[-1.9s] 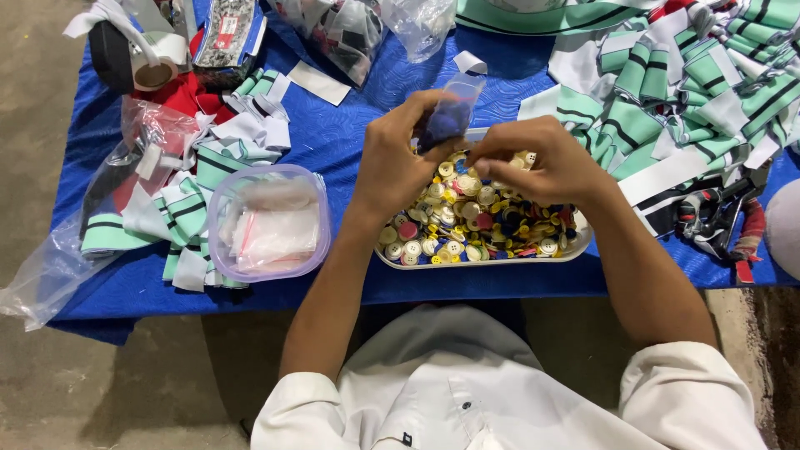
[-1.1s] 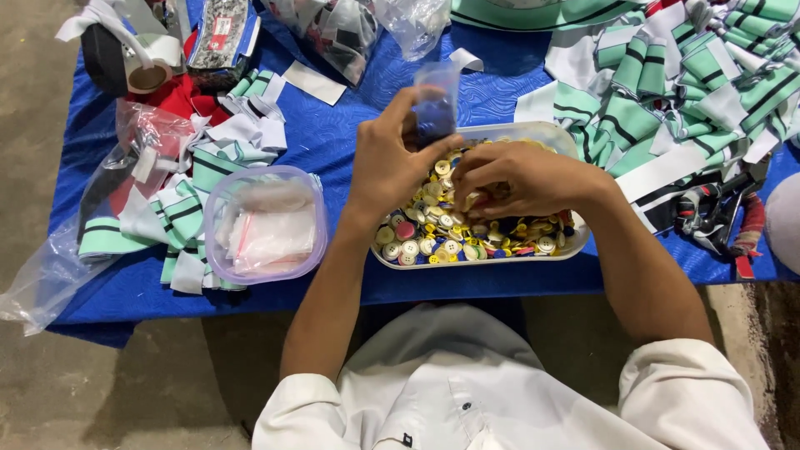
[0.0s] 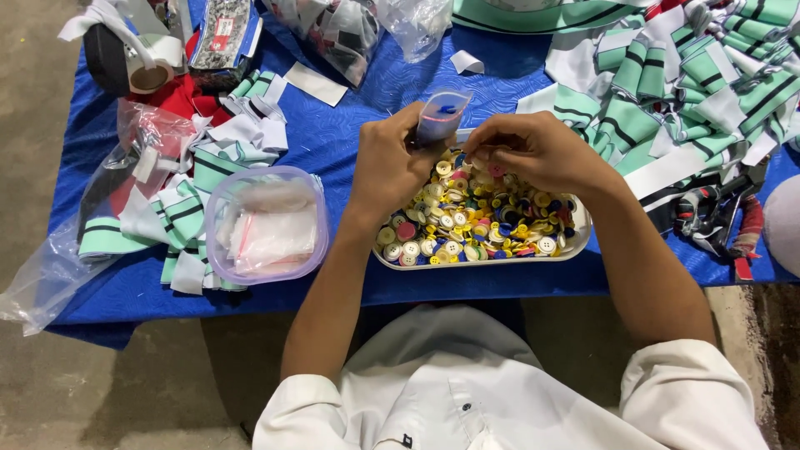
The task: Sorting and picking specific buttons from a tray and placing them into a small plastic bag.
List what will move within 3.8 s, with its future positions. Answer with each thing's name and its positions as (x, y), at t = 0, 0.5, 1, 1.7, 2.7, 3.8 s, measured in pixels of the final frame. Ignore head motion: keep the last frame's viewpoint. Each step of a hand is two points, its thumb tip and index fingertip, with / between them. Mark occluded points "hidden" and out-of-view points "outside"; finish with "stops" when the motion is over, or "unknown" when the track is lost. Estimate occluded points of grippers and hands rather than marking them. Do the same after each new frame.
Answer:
left hand: (455, 136)/(448, 130) (451, 127)/(451, 120) (461, 129)/(448, 119) (460, 135)/(441, 131) (461, 139)/(448, 123) (458, 136)/(447, 93)
right hand: (485, 158)/(466, 150) (486, 151)/(464, 148) (491, 156)/(462, 157) (493, 218)/(464, 204) (479, 183)/(462, 176) (479, 157)/(467, 158)

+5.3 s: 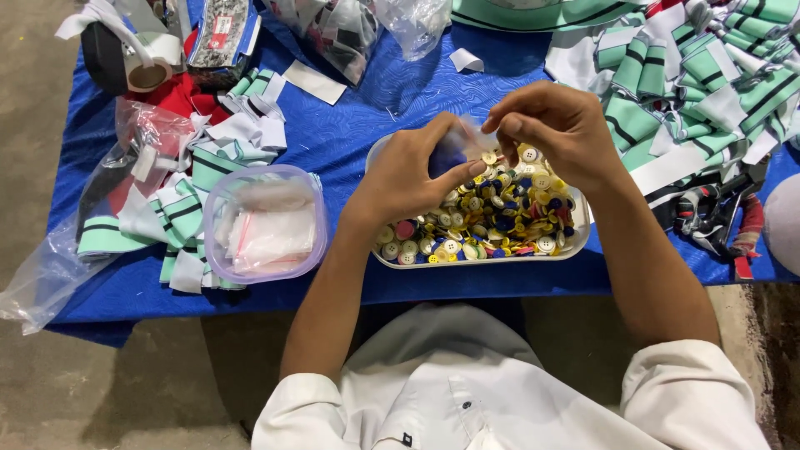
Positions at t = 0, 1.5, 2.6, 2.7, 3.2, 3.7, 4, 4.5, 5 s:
small clear plastic bag of blue buttons: (459, 146) (445, 126) (449, 130) (441, 124) (455, 124) (449, 117) stops
left hand: (484, 167)/(465, 145) (470, 141)/(467, 108) (477, 145)/(470, 122) (468, 138)/(457, 121) (472, 155)/(466, 118) (475, 147)/(461, 126) (476, 147)/(464, 122) (475, 150)/(467, 125) (472, 144)/(468, 116)
right hand: (506, 126)/(495, 117) (487, 181)/(481, 174) (507, 122)/(496, 111) (492, 161)/(477, 157) (489, 179)/(469, 179) (498, 183)/(467, 184) (496, 212)/(470, 191) (485, 200)/(464, 186) (489, 171)/(470, 161)

